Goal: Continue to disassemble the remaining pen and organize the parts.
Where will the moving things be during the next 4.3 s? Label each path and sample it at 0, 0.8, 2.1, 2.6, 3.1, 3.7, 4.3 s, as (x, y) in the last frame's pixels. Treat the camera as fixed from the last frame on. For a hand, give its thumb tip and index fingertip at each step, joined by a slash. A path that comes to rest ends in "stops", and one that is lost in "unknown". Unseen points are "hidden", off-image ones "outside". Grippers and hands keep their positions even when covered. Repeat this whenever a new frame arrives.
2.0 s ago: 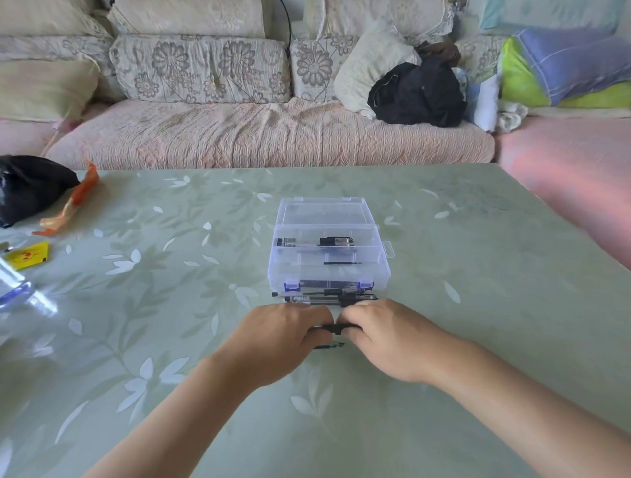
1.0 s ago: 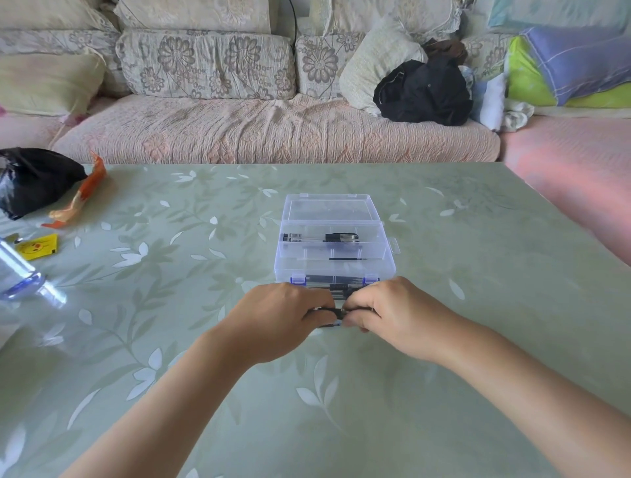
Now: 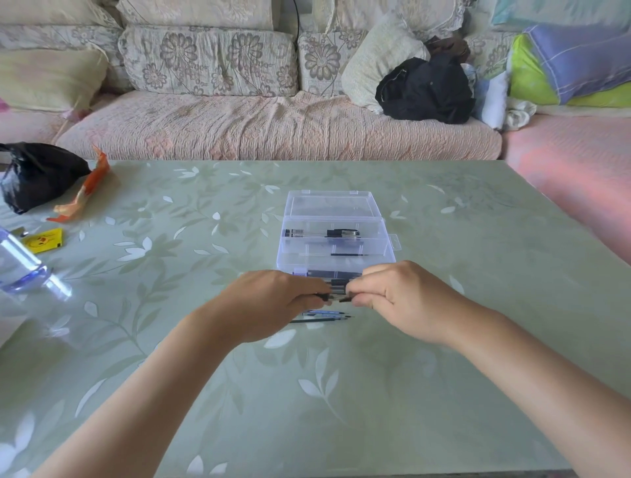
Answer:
black gel pen with clear barrel: (308, 297) (308, 301) (323, 305) (323, 306) (320, 306) (316, 299) (257, 283)
pen cap with black clip: (349, 299) (368, 320) hidden hidden hidden hidden (380, 323)
small metal pen tip cone: hidden (343, 303) (352, 306) (349, 307) (348, 306) (346, 299) (368, 280)
thin black ink refill: hidden hidden hidden hidden hidden (338, 300) (328, 282)
left hand: (322, 292)/(331, 292) (320, 300)/(324, 291) (331, 297)/(330, 304) (332, 301)/(329, 299) (335, 309)/(331, 299) (324, 291)/(316, 301) (277, 287)/(273, 291)
right hand: (354, 295)/(355, 303) (368, 314)/(367, 299) (346, 311)/(349, 297) (346, 309)/(351, 300) (345, 305)/(349, 303) (347, 300)/(351, 299) (369, 278)/(368, 283)

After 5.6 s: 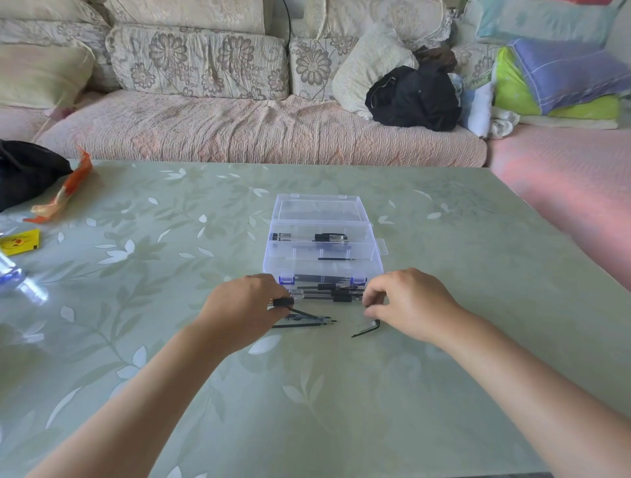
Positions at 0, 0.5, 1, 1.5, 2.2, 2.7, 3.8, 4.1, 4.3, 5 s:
black gel pen with clear barrel: (272, 303) (272, 297) (267, 271) (262, 266) (263, 267) (253, 260) (273, 294) (278, 301) (277, 300) (286, 309)
thin black ink refill: hidden hidden hidden hidden (308, 267) (320, 242) (327, 291) (321, 302) (323, 301) (314, 307)
left hand: (287, 301)/(290, 300) (282, 297)/(289, 288) (264, 267)/(280, 262) (256, 267)/(270, 265) (256, 267)/(267, 269) (273, 255)/(269, 266) (294, 296)/(308, 300) (301, 305)/(313, 306) (302, 304)/(308, 307) (311, 313)/(323, 305)
right hand: (367, 309)/(367, 305) (357, 304)/(352, 300) (331, 253)/(327, 256) (321, 266)/(317, 268) (326, 266)/(321, 269) (321, 243)/(319, 243) (350, 287)/(334, 289) (339, 298)/(323, 300) (333, 304)/(332, 291) (330, 308)/(331, 306)

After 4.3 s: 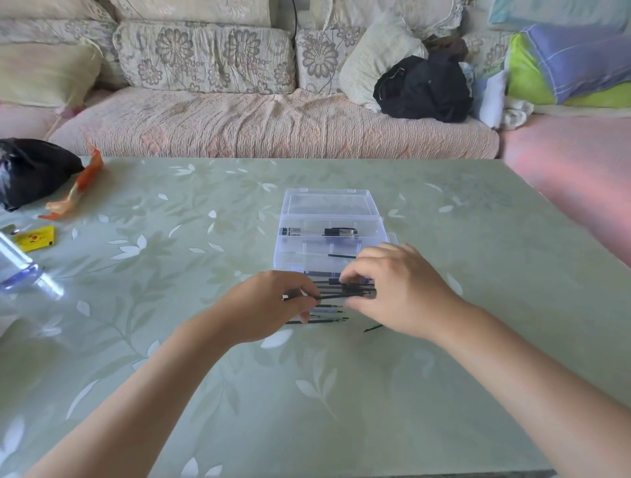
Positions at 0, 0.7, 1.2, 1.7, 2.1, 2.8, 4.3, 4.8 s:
black gel pen with clear barrel: (289, 295) (298, 303) (303, 277) (304, 298) (302, 297) (309, 302) stops
small metal pen tip cone: (374, 306) (374, 306) (374, 306) (364, 294) (347, 291) (334, 301) (336, 309) (338, 308)
left hand: (314, 298)/(320, 302) (323, 307)/(335, 300) (314, 284)/(327, 277) (322, 300)/(328, 306) (323, 298)/(330, 299) (322, 306)/(326, 307) (324, 309)/(328, 311) (325, 311)/(332, 308)
right hand: (345, 299)/(344, 286) (342, 302)/(343, 300) (385, 294)/(373, 294) (365, 292)/(362, 294) (353, 292)/(348, 288) (339, 303)/(335, 299) (336, 307)/(346, 310) (337, 306)/(346, 313)

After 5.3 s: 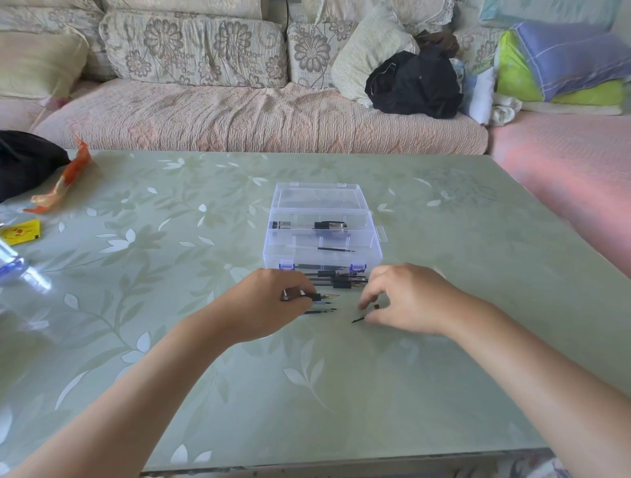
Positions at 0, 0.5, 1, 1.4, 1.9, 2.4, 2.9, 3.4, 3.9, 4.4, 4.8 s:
black gel pen with clear barrel: (298, 295) (296, 295) (299, 297) (308, 293) (311, 284) (315, 217) (307, 225) stops
pen cap with black clip: (366, 314) (352, 294) (343, 295) (345, 291) (342, 283) (345, 215) (335, 223) stops
left hand: (310, 298)/(316, 300) (308, 297)/(314, 299) (309, 300)/(314, 307) (303, 296)/(313, 299) (310, 285)/(321, 273) (290, 273)/(294, 238) (285, 281)/(289, 255) (295, 265)/(309, 255) (299, 285)/(317, 273) (304, 293)/(320, 276) (308, 289)/(318, 266)
right hand: (364, 314)/(358, 306) (348, 299)/(348, 293) (329, 301)/(326, 289) (330, 293)/(332, 299) (330, 287)/(319, 282) (342, 217)/(335, 214) (333, 224)/(325, 219) (343, 254)/(332, 257) (342, 275)/(336, 275) (338, 280)/(336, 276) (339, 271)/(332, 268)

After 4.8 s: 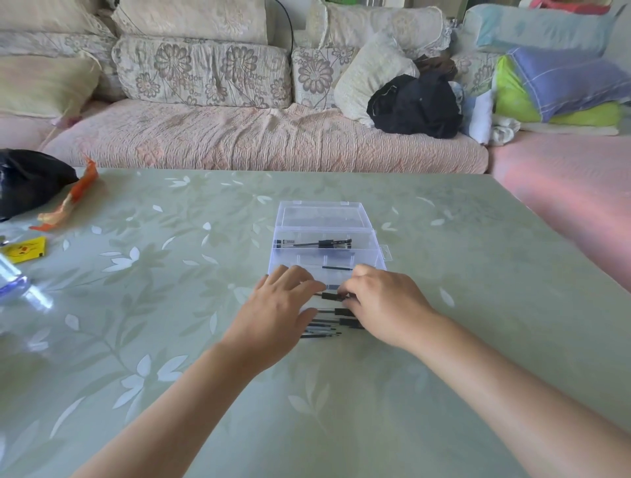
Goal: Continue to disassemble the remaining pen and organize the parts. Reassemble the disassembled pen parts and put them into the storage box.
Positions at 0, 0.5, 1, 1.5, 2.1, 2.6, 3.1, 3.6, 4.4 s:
black gel pen with clear barrel: (328, 296) (318, 308) (313, 310) (296, 306) (304, 320) (312, 323) stops
pen cap with black clip: (350, 297) (338, 308) (332, 313) (363, 304) (365, 338) hidden hidden hidden hidden
small metal pen tip cone: hidden hidden hidden (328, 307) (337, 323) (343, 327) (338, 322) (333, 317) (339, 320)
left hand: (313, 310)/(323, 287) (322, 306)/(321, 309) (322, 313)/(319, 317) (302, 306)/(301, 310) (312, 323)/(311, 322) (324, 324)/(320, 322) (316, 311)/(298, 328) (318, 311)/(314, 309) (322, 313)/(317, 313)
right hand: (344, 292)/(337, 289) (329, 308)/(331, 306) (329, 311)/(341, 322) (375, 305)/(352, 305) (363, 341)/(347, 330) (345, 326)/(337, 322) (337, 325)/(340, 320) (334, 316)/(333, 318) (336, 321)/(344, 318)

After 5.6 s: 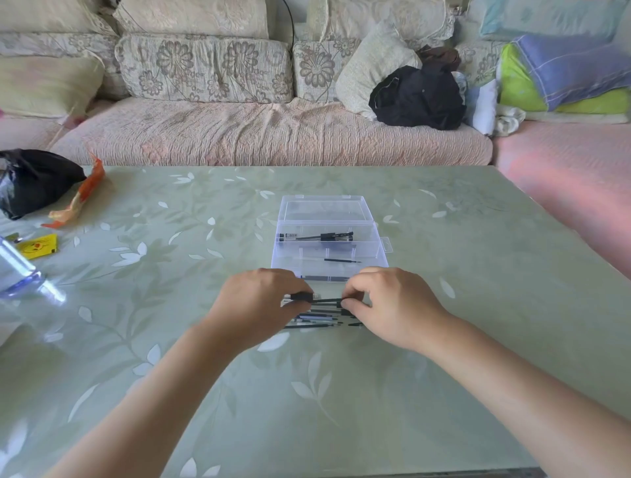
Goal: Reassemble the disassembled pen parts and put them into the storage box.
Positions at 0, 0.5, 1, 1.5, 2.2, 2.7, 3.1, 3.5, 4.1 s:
black gel pen with clear barrel: (294, 297) (278, 300) (280, 314) (282, 297) (284, 286) (280, 282) (276, 282) stops
small metal pen tip cone: (346, 300) (361, 309) (362, 331) (360, 329) stops
thin black ink refill: (323, 301) (325, 312) (305, 332) stops
thin black ink refill: (341, 260) (341, 260) (341, 260) (341, 260) (333, 262) (316, 246) (330, 280) stops
left hand: (310, 296)/(312, 293) (296, 302)/(296, 302) (288, 326)/(293, 318) (289, 300)/(296, 291) (292, 283)/(293, 277) (292, 279)/(291, 285) (292, 280)/(295, 285) (288, 285)/(299, 283) (289, 288)/(305, 287)
right hand: (345, 295)/(345, 300) (361, 310)/(357, 305) (357, 334)/(360, 331) (352, 295)/(352, 293) (347, 257)/(342, 261) (338, 249)/(337, 251) (359, 281)/(352, 283) (360, 278)/(353, 281) (364, 277)/(357, 282)

